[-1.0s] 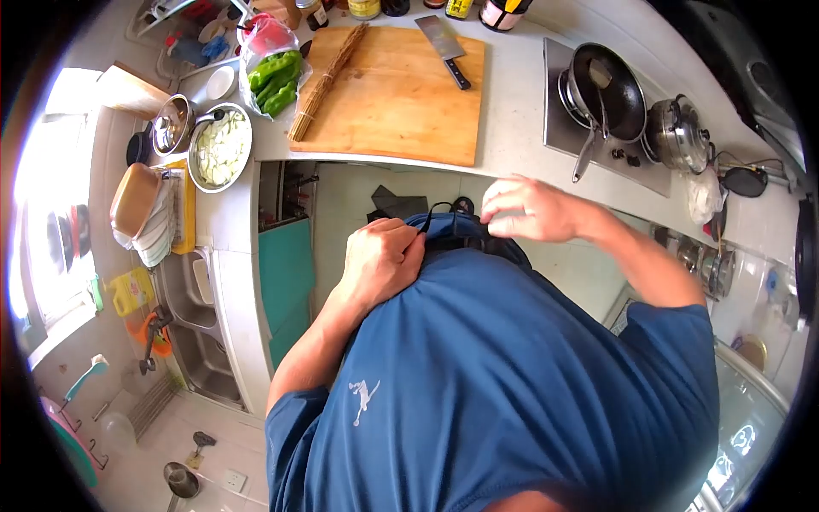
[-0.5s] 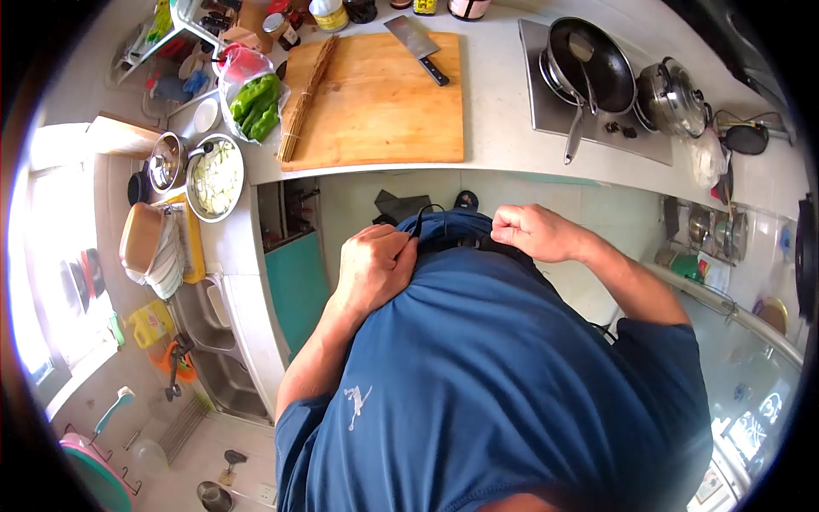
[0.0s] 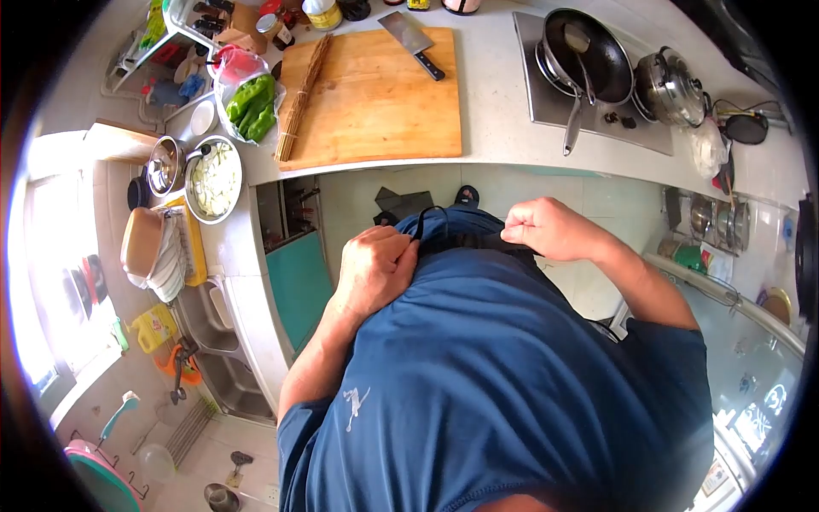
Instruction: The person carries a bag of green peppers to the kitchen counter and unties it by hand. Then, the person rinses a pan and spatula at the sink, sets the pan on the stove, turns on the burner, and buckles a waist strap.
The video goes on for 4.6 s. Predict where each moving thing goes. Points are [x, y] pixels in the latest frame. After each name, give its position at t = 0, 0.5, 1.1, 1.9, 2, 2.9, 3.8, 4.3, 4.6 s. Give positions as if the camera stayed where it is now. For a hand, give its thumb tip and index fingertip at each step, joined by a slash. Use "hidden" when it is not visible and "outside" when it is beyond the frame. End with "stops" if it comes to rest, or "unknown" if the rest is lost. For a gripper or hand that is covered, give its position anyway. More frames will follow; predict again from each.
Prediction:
black strap with buckle: [461, 241] [455, 246] [430, 249] [420, 250] [419, 251] [411, 250] [418, 239] [429, 229] [426, 226]
left hand: [413, 246]/[406, 251] [408, 244]/[401, 253] [398, 242]/[391, 254] [393, 240]/[387, 251] [391, 242]/[386, 255] [383, 238]/[376, 253] [390, 234]/[384, 246] [395, 231]/[387, 248] [399, 228]/[389, 241]
right hand: [506, 232]/[514, 234] [483, 239]/[478, 222] [466, 250]/[459, 240] [465, 240]/[472, 238] [460, 242]/[460, 244] [454, 247]/[451, 243] [455, 239]/[458, 236] [474, 223]/[479, 220] [466, 227]/[471, 220]

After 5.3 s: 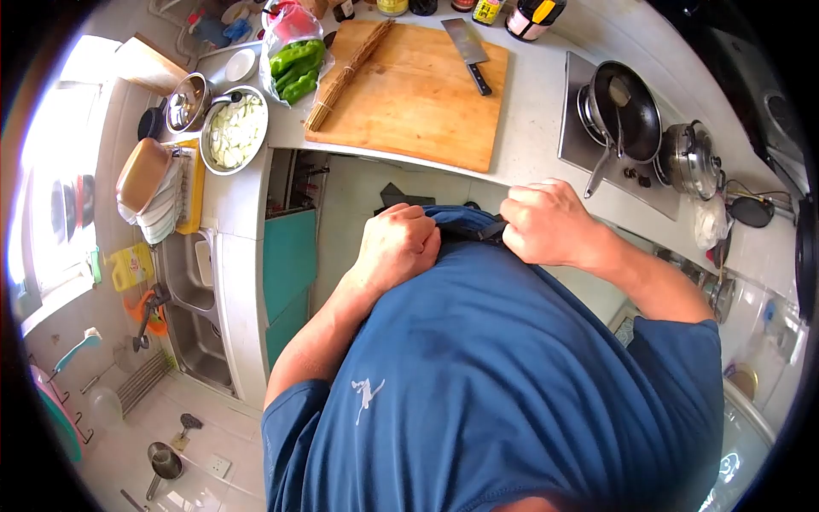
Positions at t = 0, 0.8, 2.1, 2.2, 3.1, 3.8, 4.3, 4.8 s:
black strap with buckle: [471, 233] [478, 241] [517, 241] [517, 238] [518, 241] [504, 252] [407, 266] hidden
left hand: [434, 231]/[422, 239] [451, 247]/[436, 248] [505, 244]/[501, 233] [504, 238]/[502, 232] [496, 227]/[492, 229] [469, 231]/[474, 225] [377, 270]/[367, 276] [329, 269]/[331, 279]
right hand: [521, 223]/[529, 225] [520, 236]/[523, 235] [534, 227]/[531, 220] [533, 224]/[529, 217] [566, 234]/[577, 247] [573, 285]/[577, 274] [487, 213]/[482, 210] [386, 244]/[385, 235]

